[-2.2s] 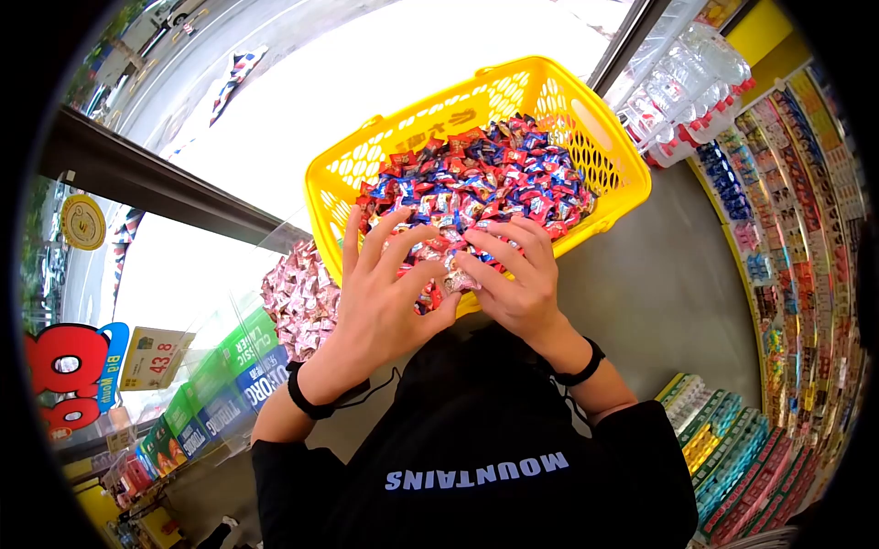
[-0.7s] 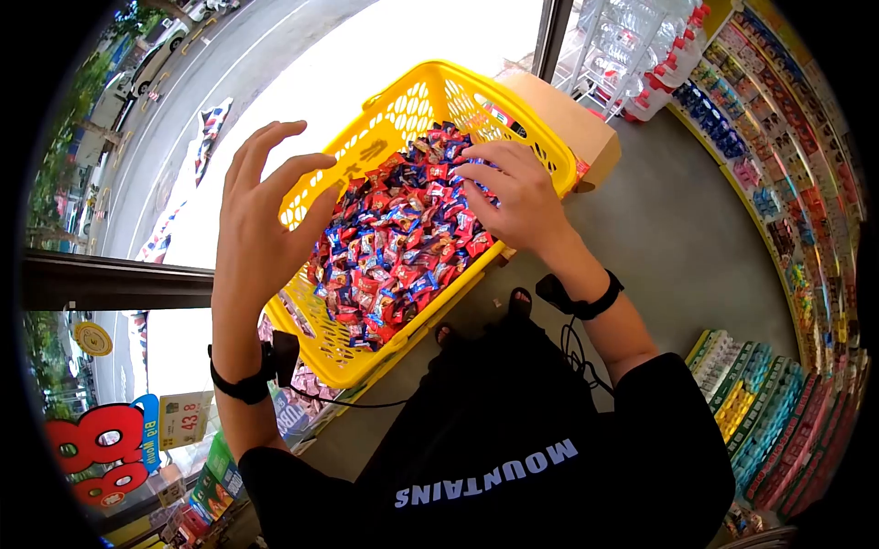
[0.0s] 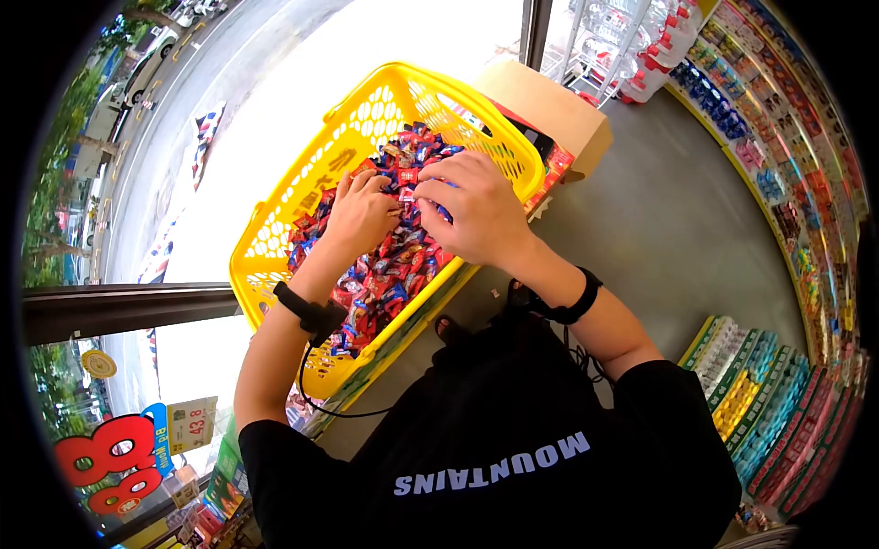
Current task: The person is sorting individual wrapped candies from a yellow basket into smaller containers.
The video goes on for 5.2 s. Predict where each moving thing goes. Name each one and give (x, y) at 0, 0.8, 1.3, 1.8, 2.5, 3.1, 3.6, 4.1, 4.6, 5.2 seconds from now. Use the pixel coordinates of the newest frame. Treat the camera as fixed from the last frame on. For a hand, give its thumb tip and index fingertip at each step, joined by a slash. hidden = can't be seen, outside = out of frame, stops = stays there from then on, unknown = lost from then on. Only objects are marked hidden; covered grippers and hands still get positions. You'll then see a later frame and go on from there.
pale pink wrapped candy: (402, 203) (337, 320) (313, 353) hidden hidden hidden hidden hidden hidden hidden
pale pink wrapped candy: hidden hidden hidden hidden hidden (332, 250) (320, 353) (316, 355) (305, 361) (275, 379)
left hand: (394, 219)/(394, 210) (343, 328)/(342, 304) (311, 358)/(302, 348) (297, 366)/(289, 360) (306, 365)/(290, 353) (256, 348)/(246, 338) (326, 348)/(320, 326) (323, 356)/(314, 344) (315, 363)/(305, 349) (279, 368)/(276, 369)
right hand: (425, 203)/(423, 195) (348, 322)/(343, 314) (329, 355)/(325, 348) (363, 245)/(356, 231) (417, 233)/(412, 217) (333, 262)/(338, 247) (329, 357)/(304, 353) (320, 361)/(307, 349) (310, 362)/(300, 352) (327, 349)/(308, 346)

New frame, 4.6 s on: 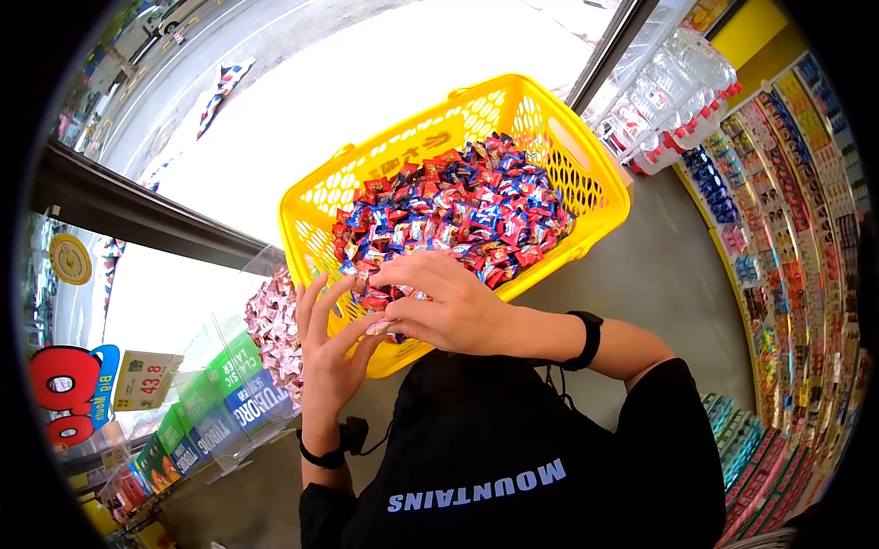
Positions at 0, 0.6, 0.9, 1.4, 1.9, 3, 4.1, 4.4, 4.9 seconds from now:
pale pink wrapped candy: (378, 328) (290, 349) hidden hidden hidden hidden hidden hidden hidden
left hand: (377, 335)/(377, 316) (299, 337)/(294, 337) (320, 344)/(313, 335) (332, 223)/(341, 179) (470, 219)/(446, 181) (508, 281)/(499, 239) (406, 250)/(422, 222) (423, 246)/(432, 228) (452, 230)/(491, 167)
right hand: (392, 329)/(391, 314) (415, 319)/(403, 309) (420, 320)/(404, 309) (556, 201)/(557, 174) (560, 198)/(561, 174) (558, 194)/(559, 180) stops

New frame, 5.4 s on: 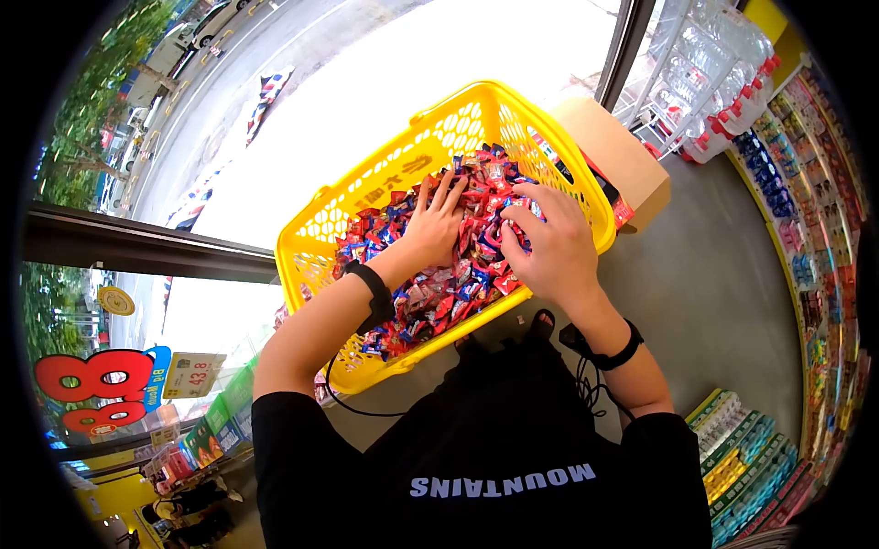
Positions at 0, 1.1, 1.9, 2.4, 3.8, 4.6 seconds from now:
pale pink wrapped candy: hidden hidden hidden hidden (415, 236) (361, 352)
left hand: (447, 240)/(451, 213) (430, 242)/(429, 226) (415, 227)/(416, 192) (441, 214)/(437, 168) (416, 249)/(401, 231) (362, 364)/(358, 347)
right hand: (508, 228)/(511, 213) (512, 225)/(513, 205) (512, 225)/(514, 209) (511, 225)/(513, 207) (507, 230)/(510, 212) (365, 363)/(355, 353)

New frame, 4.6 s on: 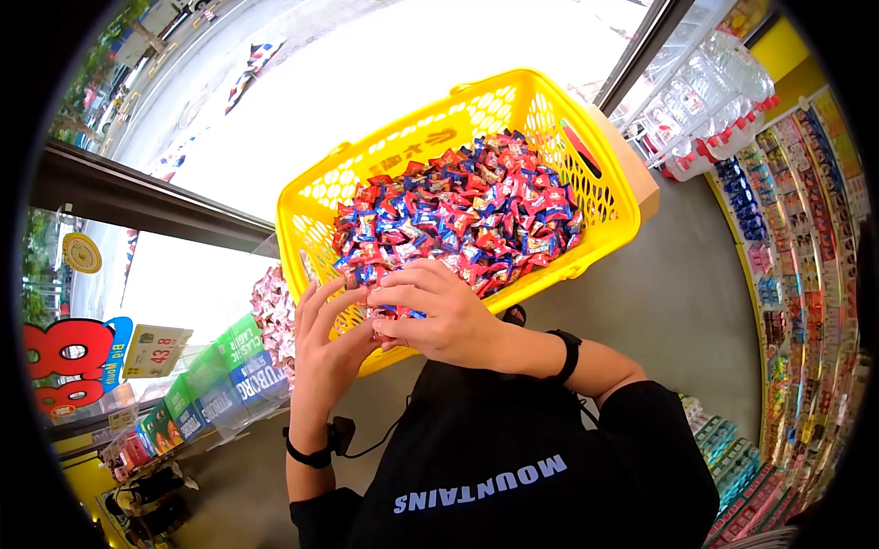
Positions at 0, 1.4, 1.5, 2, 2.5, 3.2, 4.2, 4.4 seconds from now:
left hand: (375, 342)/(374, 321) (306, 324)/(298, 321) (299, 322)/(289, 315) (334, 302)/(321, 273) (322, 290)/(311, 262) stops
right hand: (387, 339)/(380, 326) (391, 319)/(388, 309) (390, 317)/(385, 305) (431, 303)/(411, 285) (409, 313)/(371, 316) (476, 233)/(436, 237) (433, 259)/(417, 248) (453, 247)/(419, 237)

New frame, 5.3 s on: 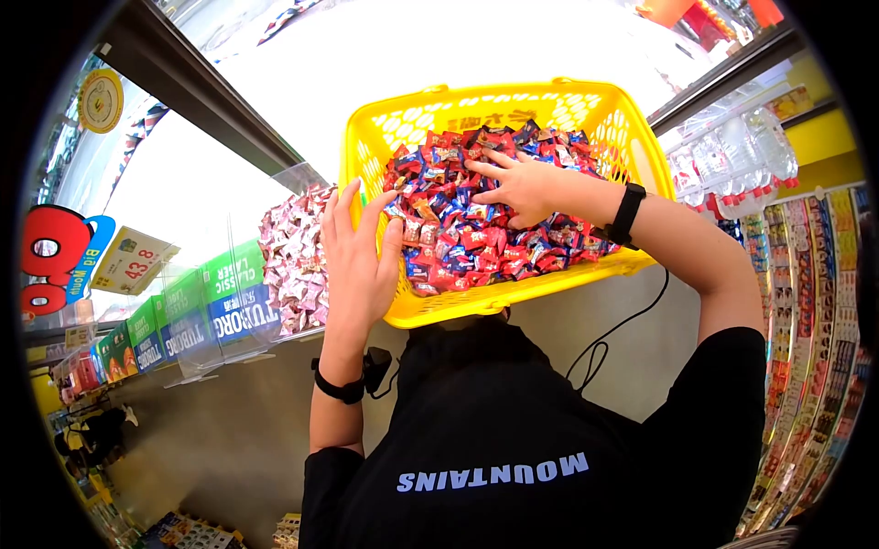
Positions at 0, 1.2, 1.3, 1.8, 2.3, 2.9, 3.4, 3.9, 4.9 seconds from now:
pink and brown wrapped candy: hidden hidden (470, 211) (464, 235) (444, 291) (364, 263) hidden hidden hidden
left hand: (395, 225)/(388, 196) (395, 223)/(390, 196) (396, 224)/(391, 195) (437, 257)/(427, 222) (427, 295)/(425, 287) (355, 269)/(345, 265) (326, 269)/(317, 253) (400, 236)/(390, 204) (398, 235)/(390, 199)
right hand: (515, 226)/(476, 202) (466, 200)/(468, 188) (473, 219)/(474, 206) (469, 240)/(471, 219) (450, 296)/(458, 281) (500, 263)/(498, 238) (477, 225)/(474, 208) (493, 211)/(481, 199) (517, 282)/(469, 277)

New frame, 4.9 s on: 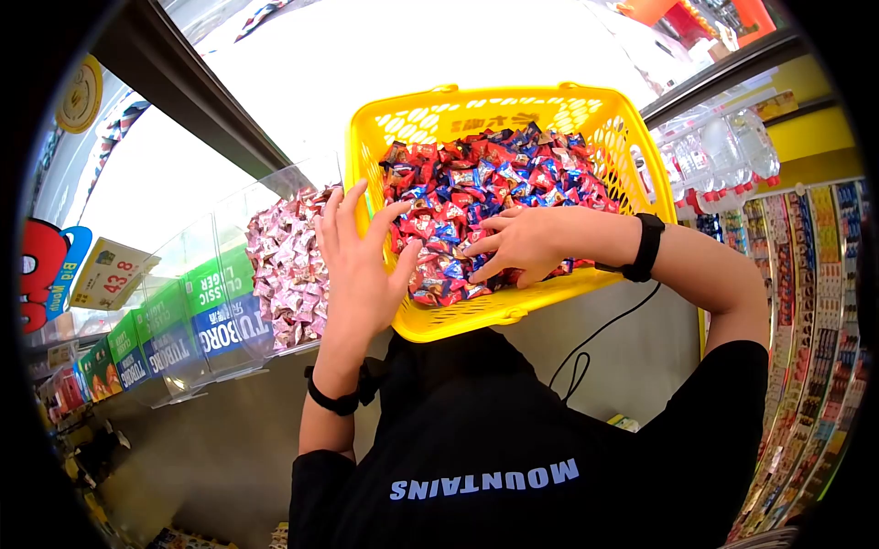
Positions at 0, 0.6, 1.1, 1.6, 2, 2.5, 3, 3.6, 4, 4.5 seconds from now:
pink and brown wrapped candy: hidden hidden hidden hidden hidden hidden hidden (453, 246) (445, 295) (450, 294)
left hand: (409, 245)/(402, 206) (402, 241)/(403, 207) (399, 241)/(399, 211) (400, 240)/(402, 210) (399, 241)/(401, 211) (398, 242)/(402, 210) (394, 238)/(400, 209) (405, 242)/(401, 212) (457, 306)/(447, 282) (447, 307)/(450, 277)
right hand: (524, 288)/(476, 284) (510, 276)/(473, 269) (471, 259)/(442, 261) (508, 254)/(471, 252) (494, 293)/(468, 270) (481, 246)/(457, 228) (438, 295)/(410, 275) (460, 259)/(464, 240) (456, 300)/(459, 279) (467, 298)/(470, 285)

